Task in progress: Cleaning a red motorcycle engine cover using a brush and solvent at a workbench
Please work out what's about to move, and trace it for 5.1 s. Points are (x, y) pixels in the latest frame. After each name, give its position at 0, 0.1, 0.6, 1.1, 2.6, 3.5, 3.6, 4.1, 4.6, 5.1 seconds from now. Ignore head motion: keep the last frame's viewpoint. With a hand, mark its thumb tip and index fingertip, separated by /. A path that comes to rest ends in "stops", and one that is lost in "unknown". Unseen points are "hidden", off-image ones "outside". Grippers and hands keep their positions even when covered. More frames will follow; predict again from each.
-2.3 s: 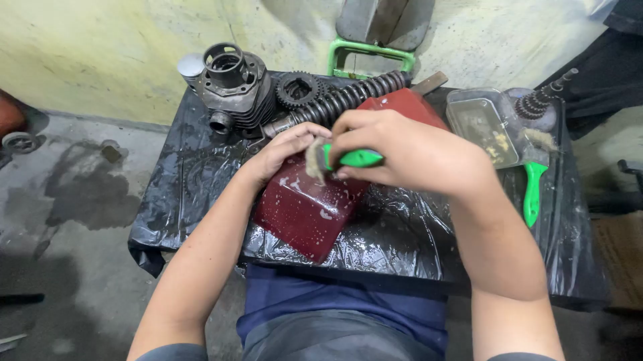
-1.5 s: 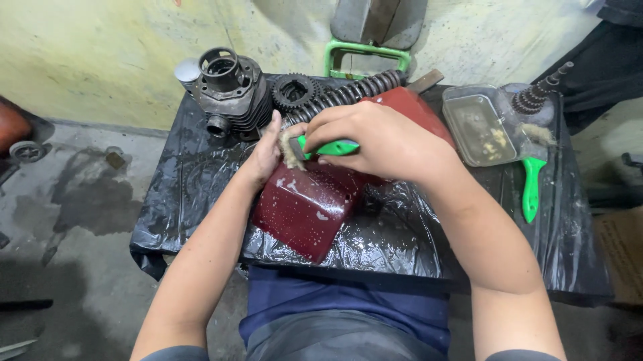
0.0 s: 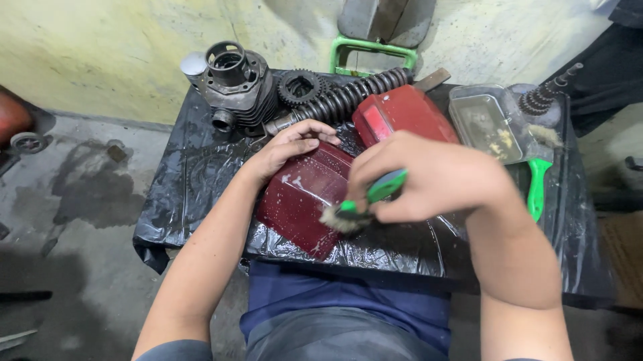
dark red plastic cover: (306, 201) (311, 200) (309, 201) (311, 208) (308, 218) (314, 211) stops
green-handled paintbrush: (366, 201) (386, 178) (353, 221) (414, 174) (378, 221) (380, 228) (397, 211) (377, 154) (353, 147) (405, 154)
left hand: (318, 144)/(335, 132) (319, 149)/(334, 133) (324, 163)/(334, 135) (315, 165)/(314, 146) (323, 170)/(329, 130) (327, 162)/(329, 128) (328, 159)/(333, 131) (323, 143)/(337, 136) (309, 127)/(335, 136) (325, 140)/(337, 136)
right hand: (372, 209)/(362, 213) (395, 188)/(376, 190) (365, 231)/(354, 236) (427, 182)/(413, 190) (391, 232)/(376, 241) (391, 239)/(376, 250) (407, 224)/(394, 237) (378, 171)/(357, 162) (358, 159)/(337, 152) (400, 155)/(389, 164)

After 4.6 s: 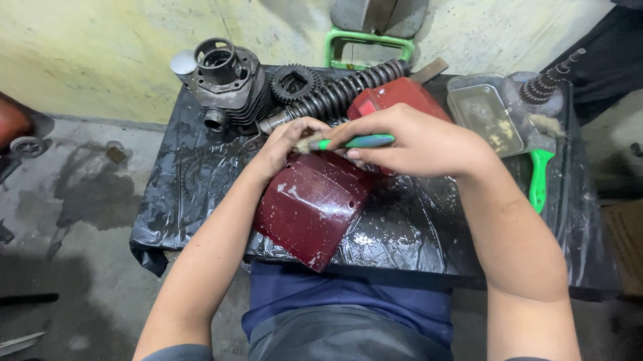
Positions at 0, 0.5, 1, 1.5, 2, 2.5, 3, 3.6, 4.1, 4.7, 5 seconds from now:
green-handled paintbrush: (345, 143) (399, 150) (365, 141) (360, 128) (386, 153) (357, 131) (344, 124) (337, 128) (368, 134) (367, 140) (368, 134)
left hand: (301, 124)/(329, 132) (318, 137)/(331, 132) (311, 128)/(331, 132) (315, 136)/(331, 123) (323, 146)/(329, 125) (317, 145)/(329, 122) (321, 147)/(325, 128) (322, 161)/(328, 112) (324, 165)/(332, 122) (320, 172)/(330, 127) (322, 172)/(325, 125)
right hand: (350, 156)/(328, 150) (393, 151)/(383, 160) (352, 140)/(358, 152) (356, 124)/(343, 130) (370, 141)/(371, 158) (343, 120)/(337, 131) (336, 136)/(329, 124) (337, 136)/(326, 127) (366, 133)/(359, 134) (353, 128)/(365, 143) (357, 123)/(366, 137)

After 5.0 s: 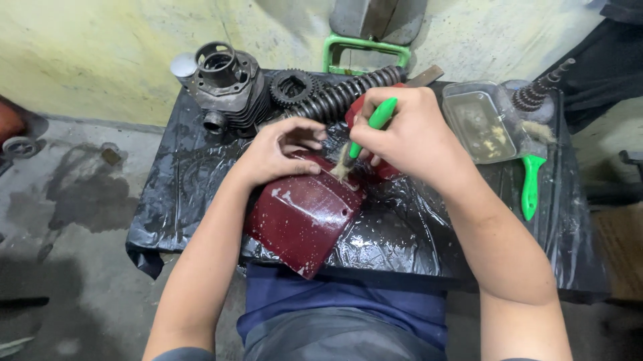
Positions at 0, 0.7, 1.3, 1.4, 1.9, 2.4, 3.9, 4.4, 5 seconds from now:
dark red plastic cover: (304, 215) (321, 195) (314, 187) (312, 187) (312, 188) (310, 187) stops
green-handled paintbrush: (365, 136) (361, 123) (382, 134) (379, 137) (391, 157) (412, 192) (349, 247) (355, 204) (348, 218)
left hand: (319, 174)/(322, 129) (330, 248)/(318, 155) (316, 206)/(316, 116) (325, 136)/(325, 112) (349, 139)/(345, 117) (348, 136)/(353, 143) (349, 142)/(346, 147) (316, 92)/(345, 122) (305, 89)/(346, 117)
right hand: (354, 126)/(363, 139) (360, 120)/(350, 117) (385, 140)/(382, 128) (380, 144)/(376, 130) (384, 160)/(381, 155) (410, 191)/(406, 189) (347, 260)/(343, 249) (351, 217)/(347, 210) (346, 232)/(341, 226)

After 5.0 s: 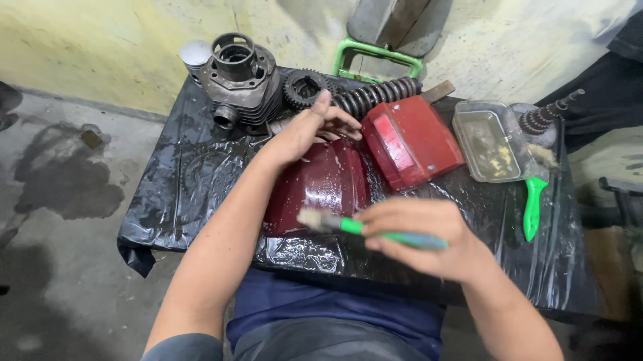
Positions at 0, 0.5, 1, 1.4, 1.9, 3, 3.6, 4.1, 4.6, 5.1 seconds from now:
dark red plastic cover: (318, 188) (316, 193) (315, 194) (312, 185) (312, 187) (328, 185) (345, 175) (312, 152) (335, 172) (345, 184)
green-handled paintbrush: (370, 230) (328, 179) (291, 178) (296, 234) (289, 192) (403, 152) (459, 97) (403, 143) (368, 139) (399, 133)
left hand: (325, 90)/(361, 123) (300, 78)/(350, 105) (318, 126)/(345, 116) (327, 155)/(350, 125) (327, 124)/(348, 125) (355, 245)/(362, 130) (346, 228)/(350, 93) (260, 105)/(276, 100) (285, 107)/(325, 97) (308, 177)/(328, 93)
right hand: (367, 244)/(362, 238) (322, 192)/(316, 185) (290, 187)/(287, 180) (295, 249)/(287, 248) (290, 205)/(280, 195) (400, 153)/(382, 151) (448, 93)/(446, 92) (392, 155)/(383, 141) (364, 150)/(354, 148) (392, 143)/(382, 142)

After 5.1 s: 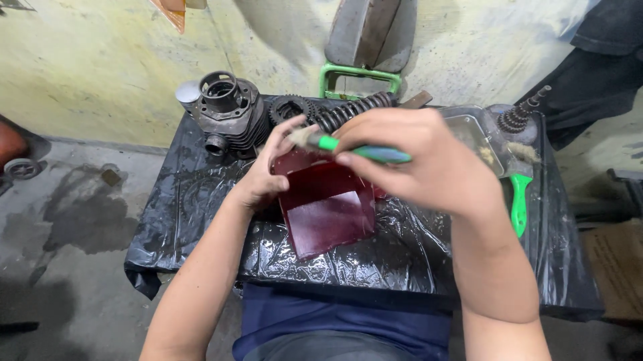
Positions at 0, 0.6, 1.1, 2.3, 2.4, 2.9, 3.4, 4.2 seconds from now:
dark red plastic cover: (325, 199) (324, 201) (326, 202) (325, 201) (326, 200) (328, 202) (305, 209) (316, 188)
green-handled paintbrush: (347, 147) (321, 134) (354, 121) (365, 108) (373, 105) (403, 111) (374, 128) (342, 163)
left hand: (287, 195)/(304, 117) (299, 186)/(288, 111) (301, 193)/(300, 114) (296, 176)/(307, 131) (296, 173)/(311, 141) (333, 164)/(320, 151) (307, 154)/(314, 145) (314, 142)/(324, 147)
right hand: (342, 157)/(333, 157) (326, 106)/(325, 117) (343, 101)/(349, 115) (374, 93)/(369, 95) (371, 86)/(379, 101) (396, 98)/(400, 99) (374, 129)/(362, 119) (325, 166)/(334, 162)

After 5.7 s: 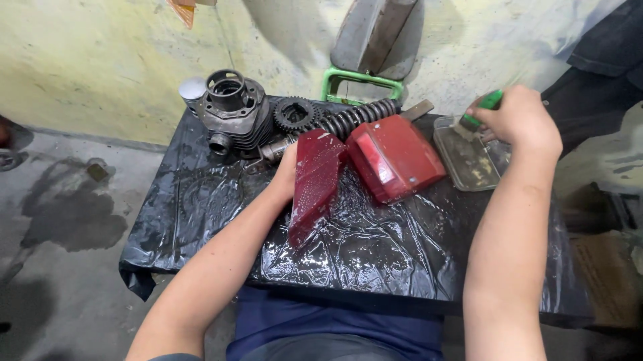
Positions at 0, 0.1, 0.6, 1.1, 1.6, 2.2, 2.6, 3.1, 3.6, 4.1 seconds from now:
dark red plastic cover: (315, 183) (316, 184) (299, 193) (310, 201) (301, 218) (299, 223) (303, 219) (324, 222) stops
green-handled paintbrush: (478, 112) (476, 116) (499, 103) (392, 145) (340, 182) (323, 189) (308, 201) (321, 193) (342, 184) (315, 210)
left hand: (328, 153)/(336, 144) (327, 152)/(336, 145) (313, 154)/(311, 147) (309, 149)/(308, 143) (285, 199)/(290, 155) (251, 211)/(286, 163) (261, 199)/(289, 163) (278, 200)/(309, 160) (278, 169)/(308, 171) (327, 176)/(346, 156)
right hand: (471, 111)/(481, 118) (468, 119)/(467, 122) (490, 102)/(493, 106) (384, 158)/(370, 143) (333, 199)/(326, 188) (321, 202)/(311, 194) (306, 217)/(296, 207) (317, 203)/(309, 198) (339, 193)/(334, 181) (313, 224)/(305, 212)

